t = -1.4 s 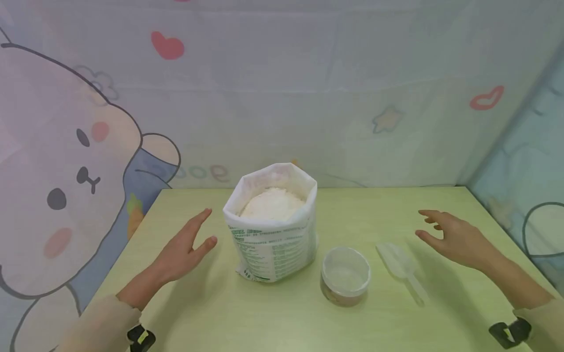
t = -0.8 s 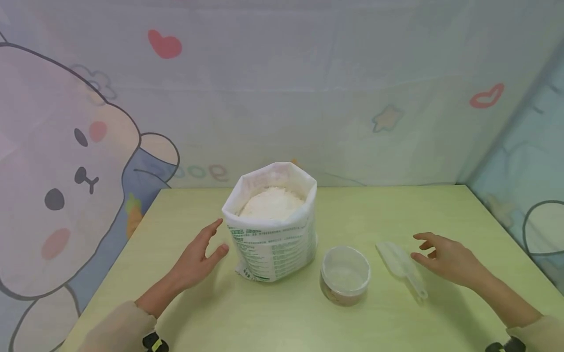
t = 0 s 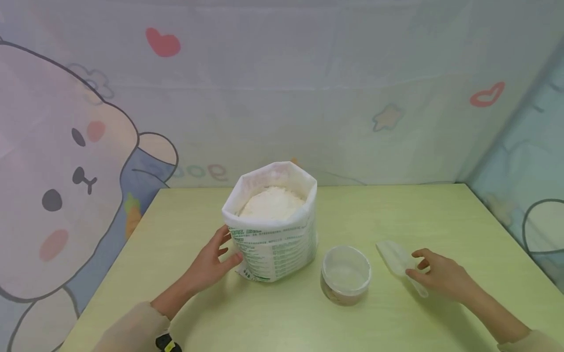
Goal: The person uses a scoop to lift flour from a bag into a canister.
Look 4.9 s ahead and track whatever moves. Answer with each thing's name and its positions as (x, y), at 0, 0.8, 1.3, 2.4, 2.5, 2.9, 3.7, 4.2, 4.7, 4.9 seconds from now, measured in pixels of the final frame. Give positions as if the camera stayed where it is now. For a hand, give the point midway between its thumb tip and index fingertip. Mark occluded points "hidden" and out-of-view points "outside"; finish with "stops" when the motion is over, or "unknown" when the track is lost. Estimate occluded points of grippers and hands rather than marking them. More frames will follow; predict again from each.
translucent plastic scoop: (400, 264) (398, 263) (396, 262) (398, 259) (398, 259) (398, 252) (397, 221) (395, 197) (388, 183) (384, 177)
right hand: (400, 258) (401, 269) (403, 269) (407, 263) (406, 263) (408, 256) (408, 227) (409, 202) (402, 189) (399, 184)

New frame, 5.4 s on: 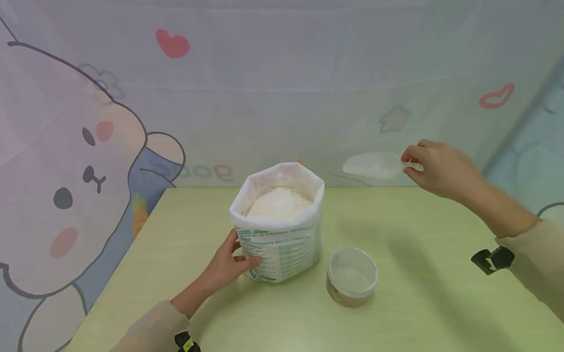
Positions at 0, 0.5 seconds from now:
translucent plastic scoop: (380, 165) (358, 153)
right hand: (396, 170) (376, 157)

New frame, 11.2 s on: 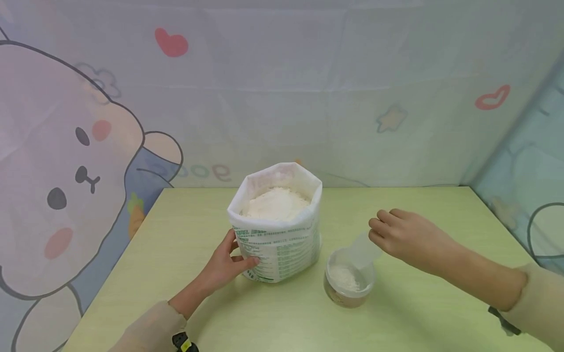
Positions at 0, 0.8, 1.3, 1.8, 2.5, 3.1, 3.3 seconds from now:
translucent plastic scoop: (362, 251) (361, 255) (363, 248) (367, 240) (375, 203) (367, 173) (360, 168)
right hand: (378, 227) (377, 230) (382, 227) (384, 227) (391, 199) (385, 173) (378, 167)

